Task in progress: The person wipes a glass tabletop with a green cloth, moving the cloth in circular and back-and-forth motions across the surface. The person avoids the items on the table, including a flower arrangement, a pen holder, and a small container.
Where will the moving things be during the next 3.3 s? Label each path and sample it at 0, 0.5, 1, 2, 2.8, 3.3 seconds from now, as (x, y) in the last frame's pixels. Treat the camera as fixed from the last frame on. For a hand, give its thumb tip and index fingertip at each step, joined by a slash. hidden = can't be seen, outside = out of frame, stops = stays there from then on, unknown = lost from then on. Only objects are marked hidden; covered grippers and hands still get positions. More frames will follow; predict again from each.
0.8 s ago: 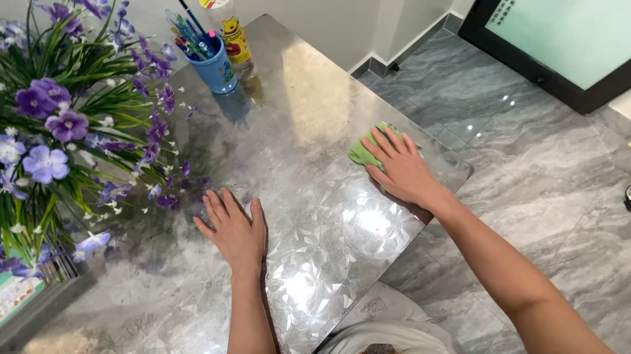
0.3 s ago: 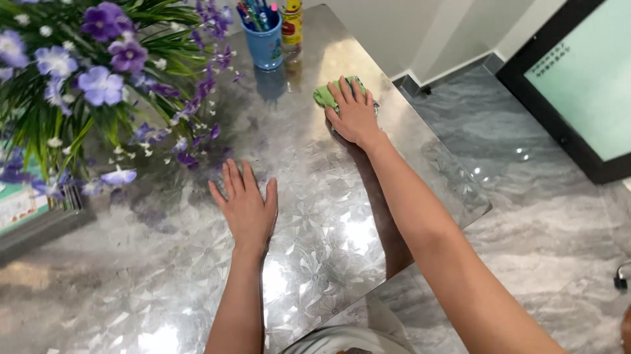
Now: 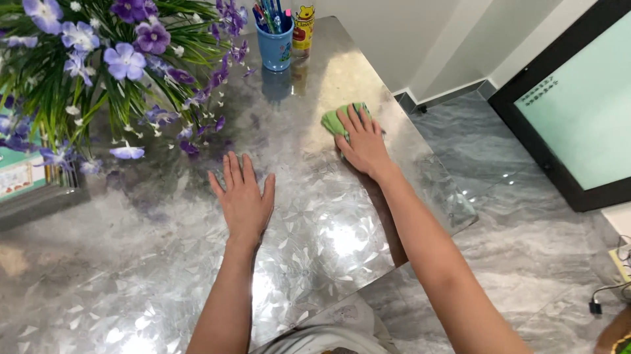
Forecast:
green cloth: (349, 121) (387, 208) (344, 152) (346, 195) (298, 136) (292, 134)
right hand: (338, 138)/(338, 112) (375, 228)/(374, 196) (330, 160)/(329, 138) (333, 216)/(330, 185) (280, 148)/(280, 123) (275, 148)/(276, 121)

